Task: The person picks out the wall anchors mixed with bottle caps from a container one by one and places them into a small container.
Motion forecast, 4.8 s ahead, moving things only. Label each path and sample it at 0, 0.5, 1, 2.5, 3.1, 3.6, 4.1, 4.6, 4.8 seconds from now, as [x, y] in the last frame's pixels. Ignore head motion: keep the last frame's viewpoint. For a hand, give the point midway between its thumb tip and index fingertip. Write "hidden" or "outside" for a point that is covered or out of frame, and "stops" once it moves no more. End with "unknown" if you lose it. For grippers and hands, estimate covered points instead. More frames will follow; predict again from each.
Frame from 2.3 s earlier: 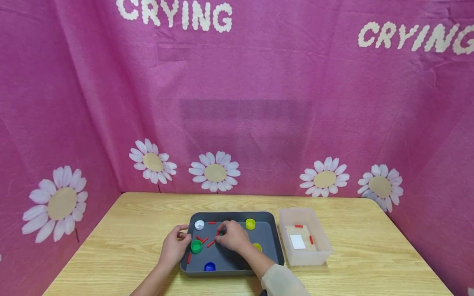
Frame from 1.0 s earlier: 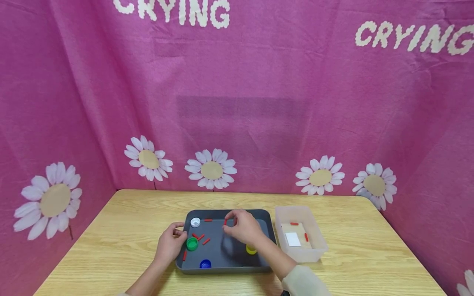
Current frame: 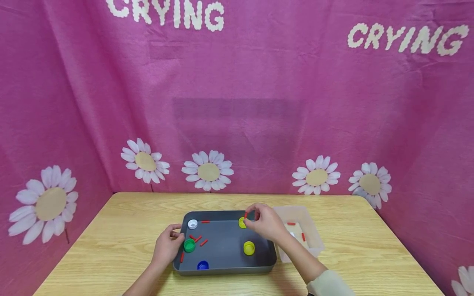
red wall anchor: [245, 216] [258, 213] [269, 212] [292, 216] [290, 228] stops
right hand: [247, 215] [260, 212] [271, 211] [292, 214] [293, 212] [290, 211] [276, 206] [256, 204] [248, 207]

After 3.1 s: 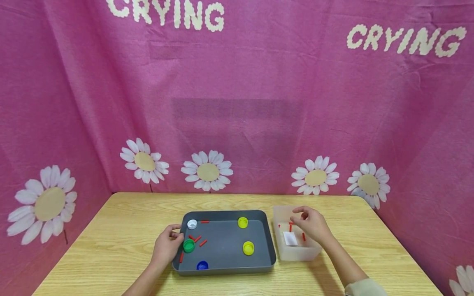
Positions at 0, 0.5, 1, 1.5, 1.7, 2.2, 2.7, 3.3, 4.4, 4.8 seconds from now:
right hand: [293, 212] [290, 211] [275, 206] [256, 204] [247, 207] [234, 210] [219, 217] [211, 221] [211, 223] [211, 225]

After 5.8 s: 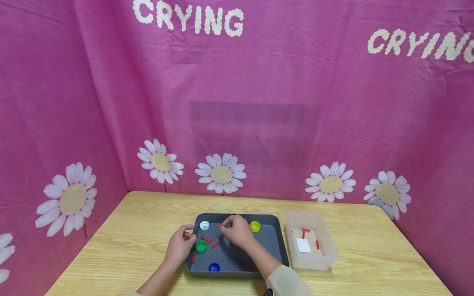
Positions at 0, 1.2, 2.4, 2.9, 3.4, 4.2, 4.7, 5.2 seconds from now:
red wall anchor: [220, 227] [232, 226] [260, 217] [275, 214] [292, 214] [308, 223] stops
right hand: [226, 226] [238, 226] [265, 217] [279, 215] [295, 214] [310, 223] stops

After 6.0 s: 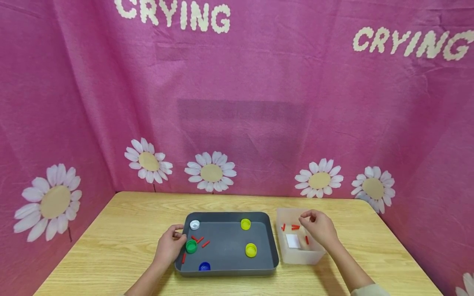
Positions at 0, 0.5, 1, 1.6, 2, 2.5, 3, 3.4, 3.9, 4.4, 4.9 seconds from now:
right hand: [301, 216] [294, 213] [282, 210] [263, 210] [250, 215] [233, 220] [219, 232] [213, 238] [211, 241] [211, 242] [212, 237]

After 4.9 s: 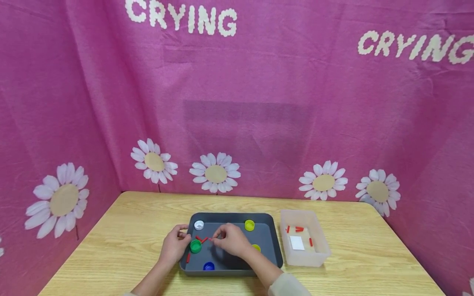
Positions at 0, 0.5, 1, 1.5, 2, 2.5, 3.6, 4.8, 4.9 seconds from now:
red wall anchor: [212, 239] [215, 236] [220, 234] [227, 231] [239, 227] [250, 224] [276, 218] [296, 223] [296, 223]
right hand: [217, 237] [220, 233] [225, 231] [232, 229] [242, 225] [252, 222] [279, 217] [297, 221] [297, 221]

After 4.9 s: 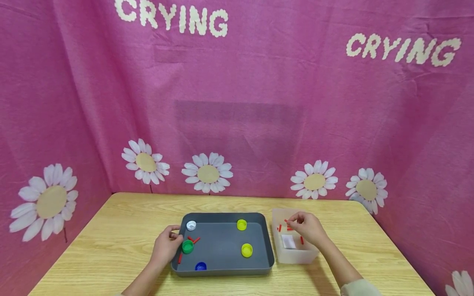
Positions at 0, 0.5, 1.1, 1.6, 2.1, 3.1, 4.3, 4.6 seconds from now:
red wall anchor: [287, 221] [282, 229] stops
right hand: [289, 220] [290, 219] [288, 217] [272, 214] [253, 213] [223, 227] [202, 239] [202, 237]

